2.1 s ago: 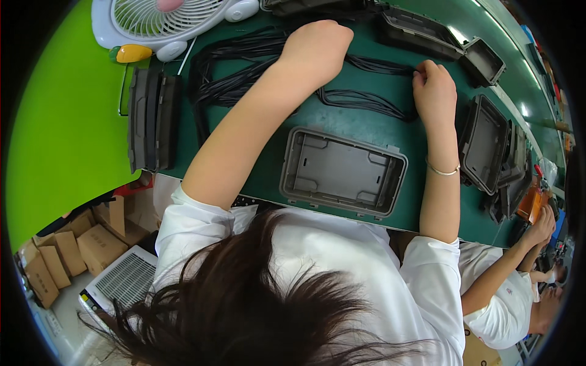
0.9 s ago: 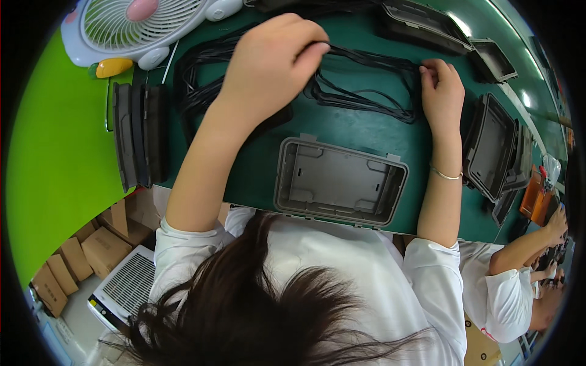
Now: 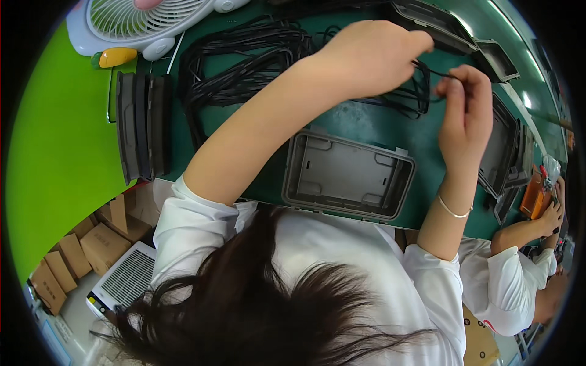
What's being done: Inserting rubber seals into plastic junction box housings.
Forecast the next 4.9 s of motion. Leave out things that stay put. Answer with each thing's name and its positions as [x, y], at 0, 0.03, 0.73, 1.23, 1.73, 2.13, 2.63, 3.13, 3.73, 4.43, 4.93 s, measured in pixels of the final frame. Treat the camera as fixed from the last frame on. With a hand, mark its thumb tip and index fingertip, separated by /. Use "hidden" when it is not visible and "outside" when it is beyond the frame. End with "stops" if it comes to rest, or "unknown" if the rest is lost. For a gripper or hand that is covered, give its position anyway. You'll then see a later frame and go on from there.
dark gray plastic junction box housing: [348, 176] [348, 176] [348, 176] [348, 176] [343, 176] [345, 176] [345, 176] [354, 177] [350, 181] [357, 184] [362, 184]
black rubber seal loop: [403, 81] [408, 81] [389, 149] [345, 166] [343, 171] [345, 171] [346, 172] [356, 171] [351, 176] [358, 180] [363, 181]
left hand: [407, 68]/[406, 55] [396, 60]/[395, 50] [283, 126]/[291, 110] [278, 180]/[275, 191] [277, 181]/[260, 191] [285, 181]/[270, 200] [284, 183]/[275, 200] [311, 172]/[290, 162] [286, 165]/[278, 161] [299, 180]/[284, 188] [353, 123]/[345, 139]
right hand: [450, 80]/[448, 72] [456, 88]/[454, 80] [478, 179]/[476, 170] [420, 152]/[422, 148] [416, 168]/[408, 150] [418, 172]/[413, 148] [417, 161]/[413, 150] [415, 168]/[419, 149] [418, 181]/[423, 183] [419, 145]/[412, 139] [424, 146]/[408, 135]

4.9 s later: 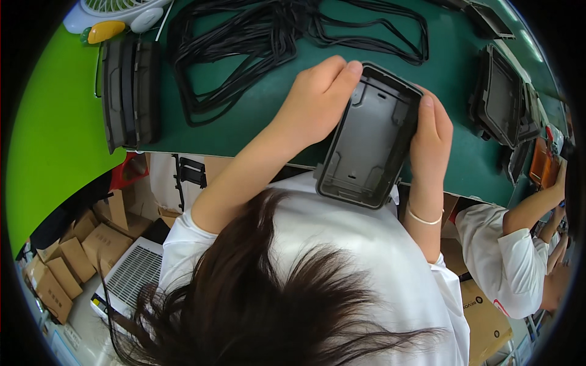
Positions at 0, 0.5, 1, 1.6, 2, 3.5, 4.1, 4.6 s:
dark gray plastic junction box housing: [369, 135] [375, 129] [377, 127] [376, 118] [377, 117] [381, 115] stops
black rubber seal loop: [369, 135] [375, 130] [377, 128] [376, 118] [377, 117] [383, 115] [381, 118] [380, 113]
left hand: [352, 71]/[346, 91] [348, 66]/[332, 91] [350, 63]/[332, 86] [351, 89]/[338, 124] [352, 97]/[331, 134] [353, 122]/[327, 143] [354, 124]/[327, 144] [355, 119]/[328, 139]
right hand: [430, 96]/[412, 87] [427, 83]/[404, 80] [421, 78]/[403, 69] [417, 89]/[401, 94] [415, 100]/[402, 100] [433, 123]/[430, 107] [419, 110]/[414, 116] [426, 117]/[410, 106]

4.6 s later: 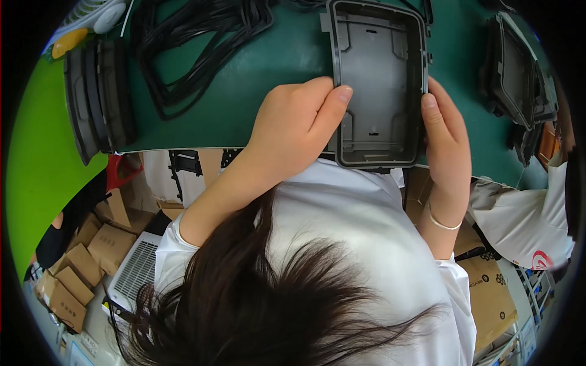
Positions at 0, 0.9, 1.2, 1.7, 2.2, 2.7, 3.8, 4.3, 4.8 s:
dark gray plastic junction box housing: [378, 84] [371, 78] [370, 77] [368, 73] [368, 73] [367, 72] [374, 72] [373, 70] [367, 63]
black rubber seal loop: [378, 84] [371, 78] [370, 77] [368, 73] [368, 73] [367, 72] [374, 72] [373, 70] [367, 63]
left hand: [348, 93]/[319, 117] [340, 103]/[312, 125] [347, 115]/[319, 123] [343, 113]/[315, 120] [343, 112]/[314, 120] [344, 111]/[315, 119] [349, 113]/[323, 118] [348, 111]/[323, 117] [343, 105]/[321, 110]
right hand: [431, 88]/[412, 76] [432, 102]/[409, 83] [416, 109]/[402, 90] [412, 114]/[404, 90] [410, 119]/[404, 94] [411, 118]/[417, 91] [431, 104]/[422, 89] [429, 95]/[408, 74] [406, 103]/[420, 71]

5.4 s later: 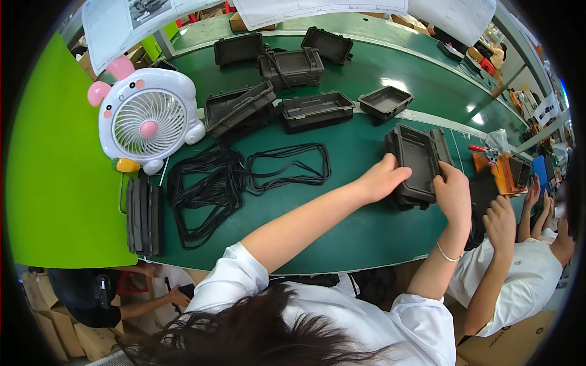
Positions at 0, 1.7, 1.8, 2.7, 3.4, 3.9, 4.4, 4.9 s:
dark gray plastic junction box housing: [415, 165] hidden hidden hidden hidden [437, 172] stops
dark gray plastic junction box housing: [327, 45] [344, 47] [344, 47] [287, 9] [392, 28] [415, 102] [275, 229] [286, 235]
dark gray plastic junction box housing: [239, 48] [239, 48] [239, 48] [239, 48] [350, 31] [366, 118] [383, 127] [383, 127]
left hand: [410, 170]/[399, 167] [269, 254]/[273, 246] [256, 256]/[262, 249] [216, 254]/[220, 247] [232, 239]/[234, 235] [312, 224]/[312, 212] [247, 265]/[228, 208] [284, 278]/[290, 245]
right hand: [439, 175]/[440, 161] [362, 57]/[360, 55] [356, 58]/[352, 55] [308, 28]/[306, 24] [392, 15]/[389, 10] [410, 112]/[407, 105] [325, 241]/[312, 213] [304, 156]/[301, 152]

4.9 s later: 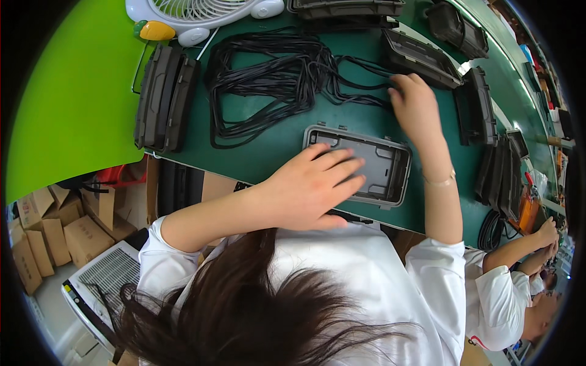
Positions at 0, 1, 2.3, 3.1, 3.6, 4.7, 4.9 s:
dark gray plastic junction box housing: [357, 167] [352, 171] [352, 171] [351, 170] [352, 171] [355, 182] [359, 185]
black rubber seal loop: [366, 81] [406, 95] [349, 164] [349, 165] [351, 168] [356, 182] [359, 185]
left hand: [335, 214]/[357, 180] [354, 57]/[351, 56] [289, 186]/[283, 193] [297, 188]/[287, 203] [300, 191]/[291, 205] [303, 173]/[296, 167] [302, 172]/[301, 164]
right hand: [397, 88]/[395, 82] [454, 104]/[453, 97] [414, 151]/[413, 146] [413, 150]/[404, 145] [413, 150]/[407, 145] [411, 180]/[414, 164] [413, 190]/[420, 191]

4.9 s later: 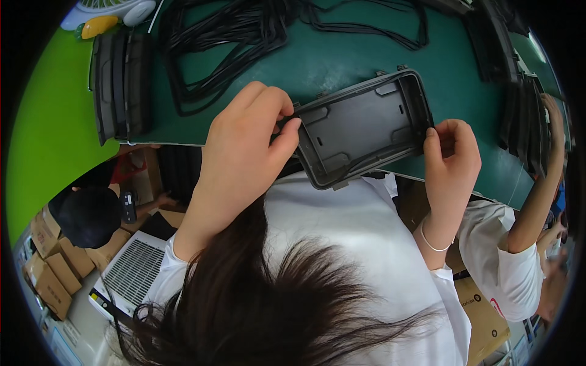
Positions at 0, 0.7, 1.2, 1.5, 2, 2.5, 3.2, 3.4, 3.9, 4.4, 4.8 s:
dark gray plastic junction box housing: [363, 129] [357, 129] [359, 123] [361, 119] [362, 133] [366, 135] [370, 131] [373, 131] [373, 125] [375, 97] [375, 83]
black rubber seal loop: [363, 129] [356, 129] [359, 123] [361, 119] [362, 134] [366, 135] [371, 130] [373, 130] [373, 124] [375, 97] [375, 83]
left hand: [287, 122]/[283, 112] [284, 117]/[272, 129] [289, 106]/[291, 125] [297, 113]/[296, 140] [361, 66]/[350, 59] [340, 64]/[324, 90] [339, 64]/[321, 88] [349, 63]/[329, 87] [349, 84]/[326, 119] [354, 73]/[328, 106] [352, 87]/[326, 123]
right hand: [431, 133]/[440, 134] [427, 131]/[427, 133] [423, 81]/[421, 97] [426, 82]/[413, 84] [434, 101]/[409, 99] [416, 77]/[396, 72] [418, 78]/[396, 69] [415, 81]/[399, 74] [416, 87]/[408, 106] [418, 73]/[415, 100] [415, 75]/[405, 93]

